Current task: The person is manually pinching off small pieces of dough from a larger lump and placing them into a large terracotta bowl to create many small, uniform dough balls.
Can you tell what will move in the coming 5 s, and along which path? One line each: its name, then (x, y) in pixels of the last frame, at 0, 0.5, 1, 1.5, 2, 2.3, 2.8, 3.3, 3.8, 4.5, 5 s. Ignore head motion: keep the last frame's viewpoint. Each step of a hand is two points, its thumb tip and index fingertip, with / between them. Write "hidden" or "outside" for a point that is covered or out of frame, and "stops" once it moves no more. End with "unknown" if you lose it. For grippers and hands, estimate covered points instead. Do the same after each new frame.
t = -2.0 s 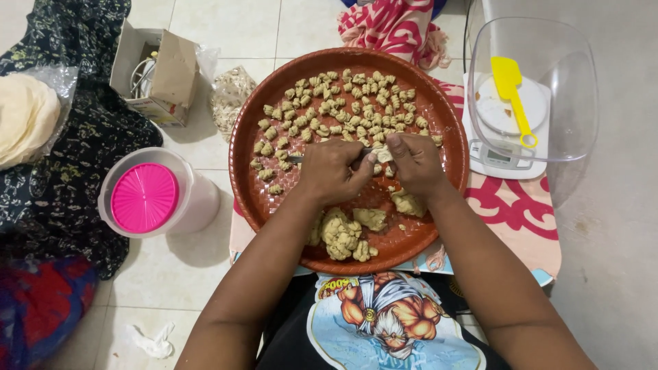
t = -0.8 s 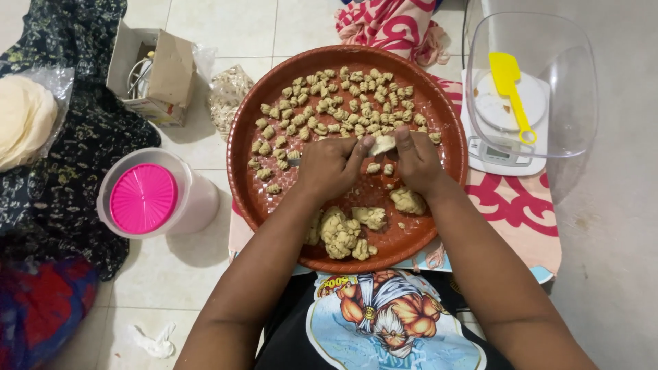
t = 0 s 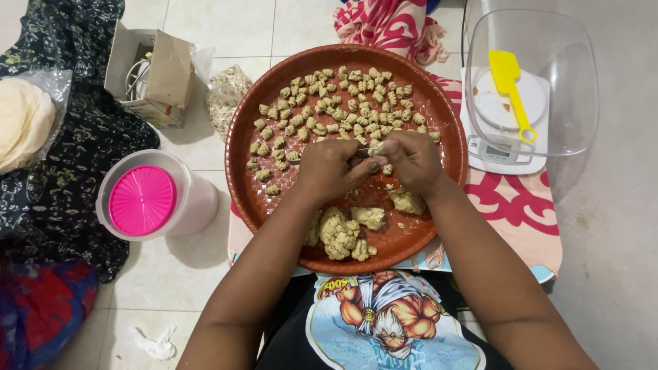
metal fork: (361, 152) (358, 148) (360, 148) (356, 140) (359, 138) (356, 137) (351, 131) (358, 131) stops
small dough piece: (377, 149) (377, 144) (376, 145) (373, 137) (376, 130) (374, 132) (366, 123) (373, 119) stops
left hand: (376, 162)/(350, 168) (364, 156)/(351, 170) (371, 155)/(349, 167) (352, 145)/(348, 160) (358, 141)/(350, 153) (363, 141)/(346, 156) (348, 135)/(347, 151) (353, 139)/(347, 150) stops
right hand: (391, 132)/(386, 163) (374, 146)/(370, 168) (386, 135)/(385, 168) (400, 128)/(380, 147) (395, 122)/(375, 143) (397, 128)/(377, 145) (376, 134)/(384, 124) (369, 126)/(375, 121) (366, 129)/(377, 123) (376, 123)/(380, 120) (379, 119)/(380, 111)

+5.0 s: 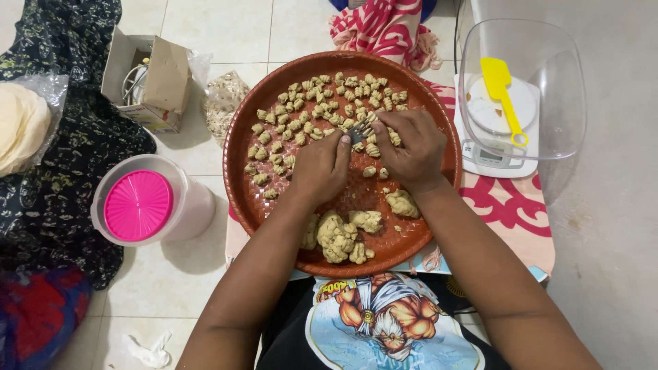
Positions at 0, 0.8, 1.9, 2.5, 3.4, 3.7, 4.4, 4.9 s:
metal fork: (355, 135) (356, 136) (314, 117) (320, 120) (343, 130) (356, 137) (346, 146) (345, 143)
small dough piece: (373, 121) (379, 119) (357, 166) (366, 171) stops
large dough lump: (402, 205) (402, 205) (402, 205) (402, 205) (400, 184) (399, 132) (370, 146) (370, 146)
left hand: (346, 142)/(342, 156) (348, 144)/(343, 156) (306, 123)/(321, 138) (316, 126)/(326, 140) (335, 137)/(340, 142) (346, 146)/(347, 139) (360, 151)/(341, 155) (361, 148)/(341, 157)
right hand: (375, 122)/(376, 114) (383, 119)/(385, 109) (359, 169)/(366, 161) (370, 143)/(374, 146) (406, 197)/(386, 179) (396, 139)/(383, 117) (359, 146)/(363, 126) (361, 148)/(369, 124)

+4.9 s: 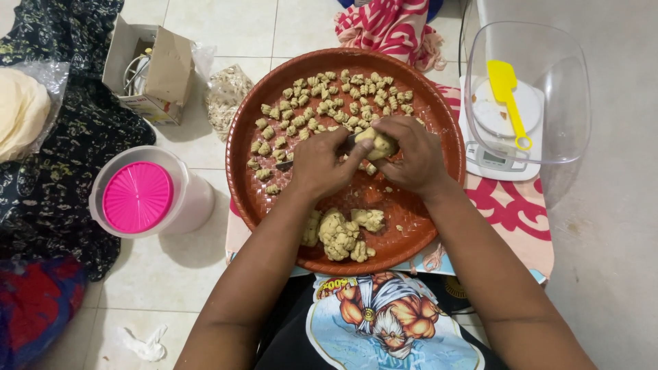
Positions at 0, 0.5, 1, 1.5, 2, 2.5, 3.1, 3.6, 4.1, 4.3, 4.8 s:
metal fork: (350, 141) (330, 117) (295, 113) (312, 115) (336, 128) (360, 137) (361, 139) (347, 138) (358, 164) (361, 166) (360, 161)
large dough lump: (375, 144) (432, 118) (423, 189) (423, 189) hidden hidden hidden hidden hidden hidden hidden
small knobbly dough piece: (361, 252) (361, 252) (361, 252) (360, 251) (378, 192) (390, 137) (385, 140) (364, 130) (379, 159) (381, 162) (386, 158)
left hand: (366, 146)/(345, 154) (336, 122)/(332, 126) (298, 120)/(304, 118) (309, 122)/(318, 124) (336, 131)/(339, 132) (362, 146)/(355, 145) (365, 150)/(357, 151) (361, 141)/(344, 154) (374, 161)/(362, 168) (376, 166)/(364, 174) (375, 158)/(362, 171)
right hand: (365, 146)/(375, 123) (423, 120)/(426, 104) (372, 244)/(376, 237) (363, 261)/(370, 244) (391, 204)/(378, 174) (396, 145)/(396, 126) (388, 146)/(393, 137) (392, 149)/(395, 149) (391, 147)/(379, 166) (391, 147)/(384, 172) (406, 147)/(392, 172)

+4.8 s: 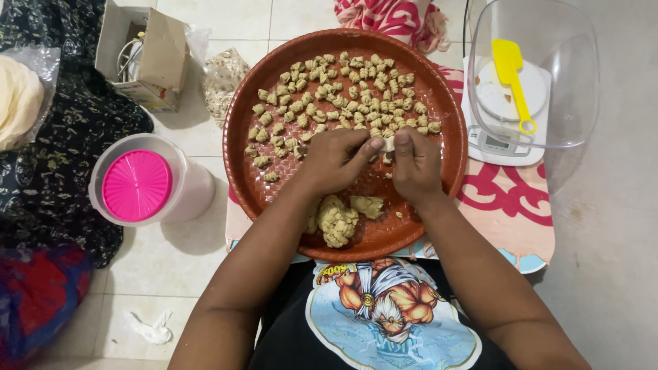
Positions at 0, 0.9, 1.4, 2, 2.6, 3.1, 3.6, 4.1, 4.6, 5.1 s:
metal fork: (360, 147) (297, 149) hidden hidden hidden (353, 138) (366, 147) (365, 148) hidden hidden
small knobbly dough piece: (387, 144) (384, 151) (371, 121) (369, 126) (369, 125) (372, 133) (385, 149) (384, 149) (383, 135) (386, 142)
left hand: (375, 144)/(362, 157) (377, 148)/(355, 163) (356, 122)/(348, 145) (361, 133)/(349, 145) (354, 135)/(351, 143) (355, 140)/(356, 147) (366, 152)/(364, 159) (367, 151)/(364, 159) (365, 138)/(362, 144) (366, 145)/(367, 153)
right hand: (406, 133)/(393, 159) (400, 135)/(387, 170) (399, 128)/(387, 113) (389, 140)/(380, 109) (388, 139)/(385, 107) (402, 141)/(386, 116) (406, 139)/(394, 143) (403, 138)/(392, 145) (400, 139)/(385, 145) (384, 144)/(379, 156)

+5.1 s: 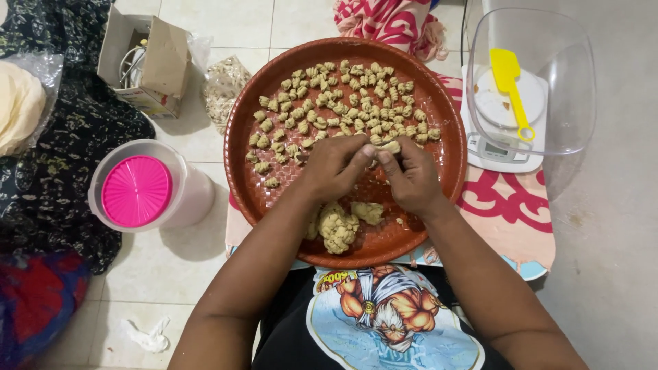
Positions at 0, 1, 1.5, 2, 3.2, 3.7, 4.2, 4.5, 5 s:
metal fork: hidden (369, 160) (363, 159) (362, 145) (369, 103) (367, 107) (365, 116) stops
small knobbly dough piece: (388, 149) (389, 156) (390, 153) (382, 140) (351, 80) (347, 88) stops
left hand: (368, 152)/(368, 159) (385, 165)/(372, 165) (383, 159)/(366, 166) (369, 147)/(363, 158) (360, 110)/(347, 103) (357, 107)/(349, 103) (347, 102)/(344, 99) (350, 103)/(346, 97) (343, 101)/(342, 95)
right hand: (385, 151)/(380, 163) (409, 139)/(396, 169) (422, 136)/(392, 156) (407, 137)/(395, 134) (388, 128)/(381, 109) (389, 137)/(376, 115) (390, 143)/(374, 122) stops

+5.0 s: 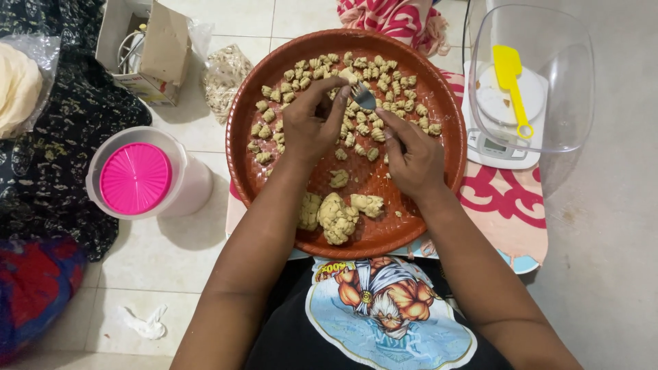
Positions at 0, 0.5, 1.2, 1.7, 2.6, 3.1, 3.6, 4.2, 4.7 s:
metal fork: (368, 103) (368, 102) (364, 105) (364, 109) (411, 97) (410, 97) (410, 89) (399, 92) (401, 95)
small knobbly dough piece: (349, 76) (348, 76) (339, 75) (338, 81) (392, 122) (389, 124) (389, 131) stops
left hand: (345, 89)/(344, 82) (342, 88)/(342, 75) (331, 85)/(332, 70) (327, 81)/(333, 75) (377, 128)/(378, 116) (379, 131)/(380, 123) (378, 131)/(380, 123) (382, 134)/(383, 130) (369, 122)/(373, 121)
right hand: (390, 131)/(375, 109) (390, 133)/(378, 111) (388, 134)/(374, 116) (388, 134)/(375, 117) (391, 130)/(395, 116) stops

